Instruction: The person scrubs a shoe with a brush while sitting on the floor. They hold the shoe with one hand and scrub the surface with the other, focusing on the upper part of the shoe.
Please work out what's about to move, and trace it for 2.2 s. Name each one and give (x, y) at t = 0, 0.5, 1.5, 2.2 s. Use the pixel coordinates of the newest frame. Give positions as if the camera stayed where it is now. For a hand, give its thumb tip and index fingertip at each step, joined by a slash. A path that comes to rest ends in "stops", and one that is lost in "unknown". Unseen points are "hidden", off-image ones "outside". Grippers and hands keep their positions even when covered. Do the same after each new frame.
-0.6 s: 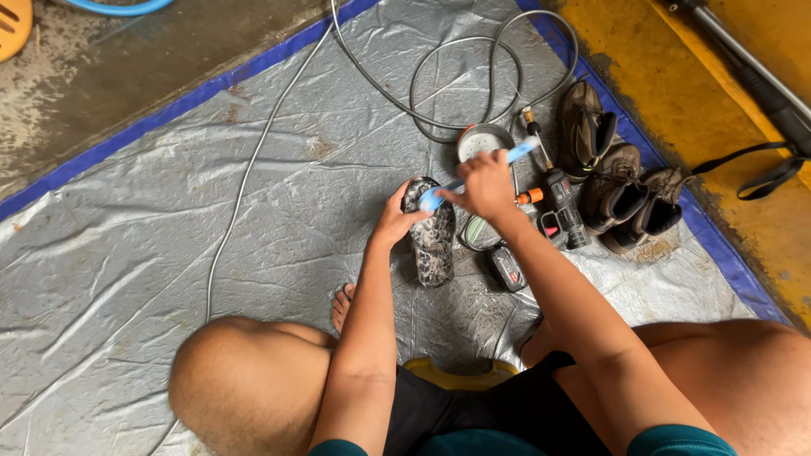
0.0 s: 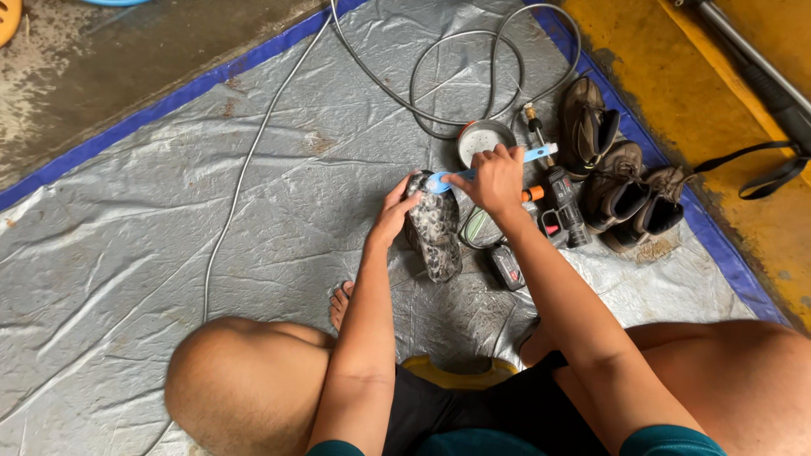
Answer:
light blue scrub brush: (490, 167) (459, 183) (442, 207) (479, 185)
left hand: (423, 195)/(419, 172) (406, 184)/(403, 172) (413, 182)/(415, 169) (421, 193)/(411, 175)
right hand: (445, 180)/(475, 172) (425, 214)/(448, 193) (409, 228)/(434, 211) (438, 211)/(467, 191)

